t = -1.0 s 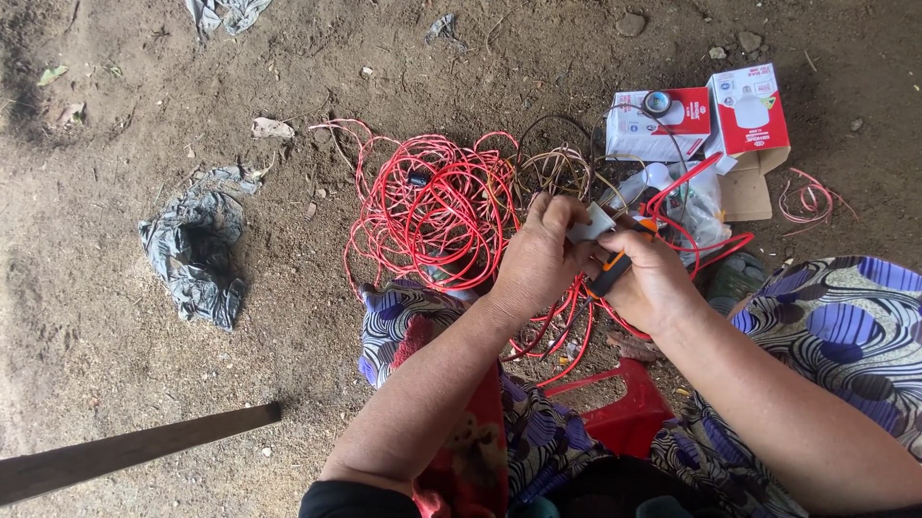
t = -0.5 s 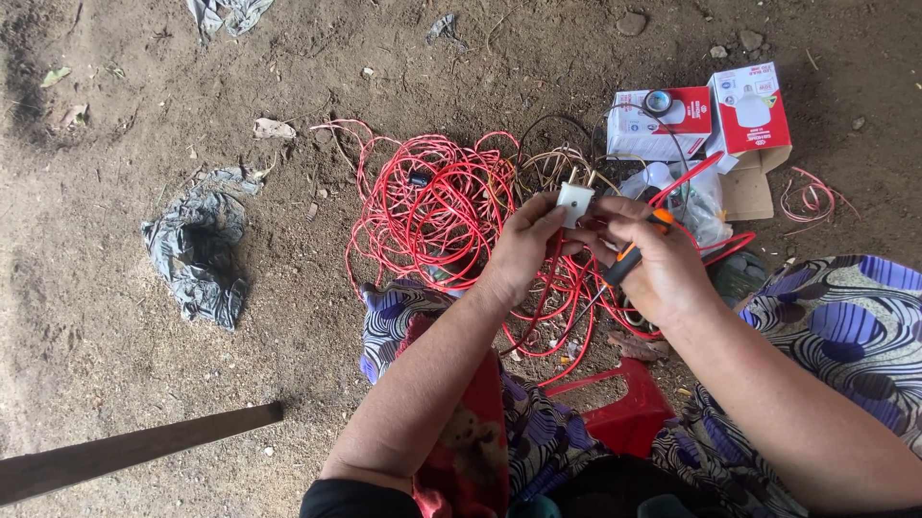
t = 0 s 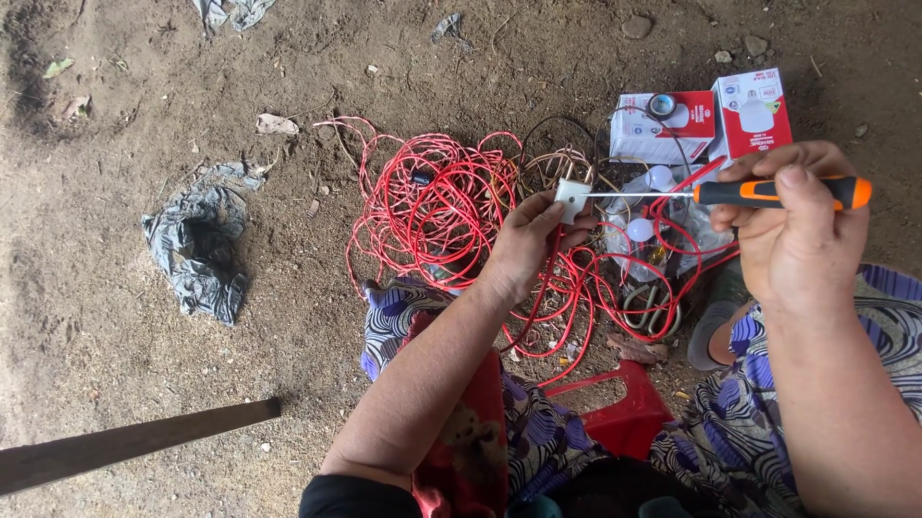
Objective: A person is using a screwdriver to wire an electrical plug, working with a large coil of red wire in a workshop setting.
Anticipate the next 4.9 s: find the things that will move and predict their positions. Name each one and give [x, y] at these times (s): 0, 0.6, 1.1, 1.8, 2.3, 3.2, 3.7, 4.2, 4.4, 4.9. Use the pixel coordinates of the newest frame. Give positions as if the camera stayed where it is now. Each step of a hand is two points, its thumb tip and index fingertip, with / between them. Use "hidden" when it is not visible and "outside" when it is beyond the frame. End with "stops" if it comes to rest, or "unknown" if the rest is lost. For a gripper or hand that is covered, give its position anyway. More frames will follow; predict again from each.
orange and black screwdriver: [723, 193] [714, 207] [692, 229] [721, 194] [716, 197] [707, 204] [696, 204] [700, 216] [695, 209] [678, 229]
right hand: [778, 171]/[767, 170] [743, 191]/[736, 188] [699, 226]/[700, 219] [724, 189]/[787, 160] [714, 199]/[780, 171] [709, 225]/[769, 174] [702, 216]/[760, 178] [703, 212]/[752, 186] [693, 220]/[766, 181] [691, 248]/[707, 229]

